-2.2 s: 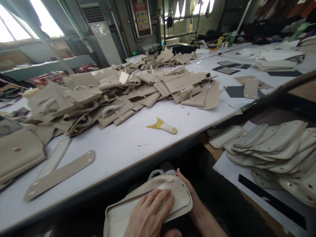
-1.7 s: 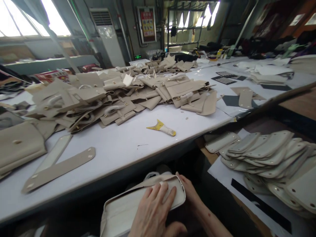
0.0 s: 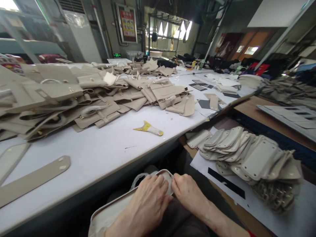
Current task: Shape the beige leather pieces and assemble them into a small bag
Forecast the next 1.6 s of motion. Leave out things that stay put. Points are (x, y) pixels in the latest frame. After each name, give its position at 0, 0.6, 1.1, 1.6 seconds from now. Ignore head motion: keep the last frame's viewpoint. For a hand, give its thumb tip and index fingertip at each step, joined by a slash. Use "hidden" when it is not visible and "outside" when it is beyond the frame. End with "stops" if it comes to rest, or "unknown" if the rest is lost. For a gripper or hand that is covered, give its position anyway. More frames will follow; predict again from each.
small beige leather bag: (131, 205) (143, 204) stops
left hand: (171, 195)/(167, 196) (162, 173)/(170, 169) (163, 174)/(169, 178) (162, 173)/(168, 177)
right hand: (173, 179)/(174, 187) (169, 183)/(172, 191) (171, 179)/(172, 191) (168, 175)/(167, 188)

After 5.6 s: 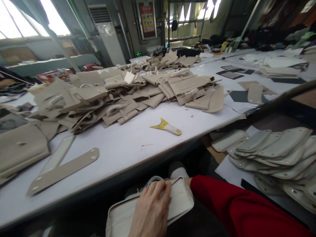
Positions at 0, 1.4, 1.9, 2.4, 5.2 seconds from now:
small beige leather bag: (149, 207) (150, 221) (140, 227) (152, 215) (149, 212)

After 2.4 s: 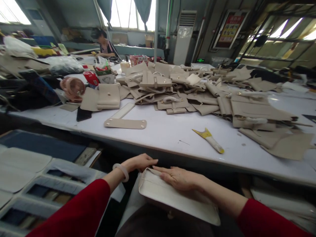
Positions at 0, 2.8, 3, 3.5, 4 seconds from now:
left hand: (161, 162)/(156, 170) (201, 212)/(194, 217) (201, 213)/(193, 218) (198, 212)/(193, 216) (183, 208)/(180, 214)
right hand: (161, 176)/(153, 169) (210, 215)/(201, 217) outside/(215, 235) outside/(206, 221) (185, 236)/(188, 215)

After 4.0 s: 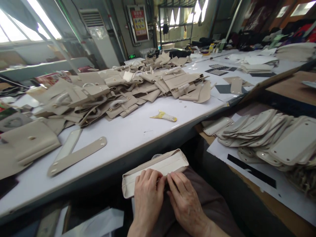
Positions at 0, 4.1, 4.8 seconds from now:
small beige leather bag: (155, 173) (169, 154) (163, 165)
yellow forked shaping tool: (164, 117) (164, 117) (196, 128)
left hand: (162, 176)/(163, 181) (190, 153)/(187, 165) (187, 158)/(195, 164)

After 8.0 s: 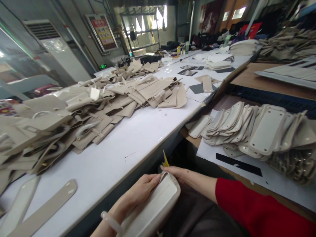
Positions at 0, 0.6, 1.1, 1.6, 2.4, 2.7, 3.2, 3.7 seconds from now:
small beige leather bag: (152, 207) (152, 206) (149, 207) (150, 209) (152, 206) (151, 205) (151, 207) (148, 217)
yellow forked shaping tool: (166, 164) hidden hidden hidden (172, 165) (172, 165) (174, 169) (177, 179)
left hand: (164, 176)/(170, 181) (162, 176)/(166, 185) (163, 176)/(166, 186) (164, 176)/(166, 184) (162, 178)/(163, 165) (162, 178)/(165, 172) (162, 177)/(165, 179) (162, 180)/(167, 178)

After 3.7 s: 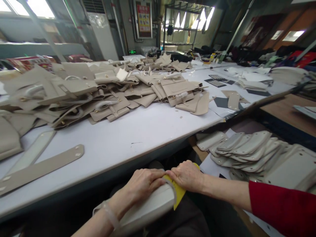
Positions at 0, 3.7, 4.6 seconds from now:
small beige leather bag: (143, 209) (128, 205) (126, 210)
yellow forked shaping tool: (180, 184) (97, 198) (107, 204)
left hand: (166, 180)/(169, 179) (76, 202)/(87, 196) (82, 214)/(100, 212)
right hand: (167, 171)/(176, 177) (70, 217)/(93, 197) (82, 210)/(106, 198)

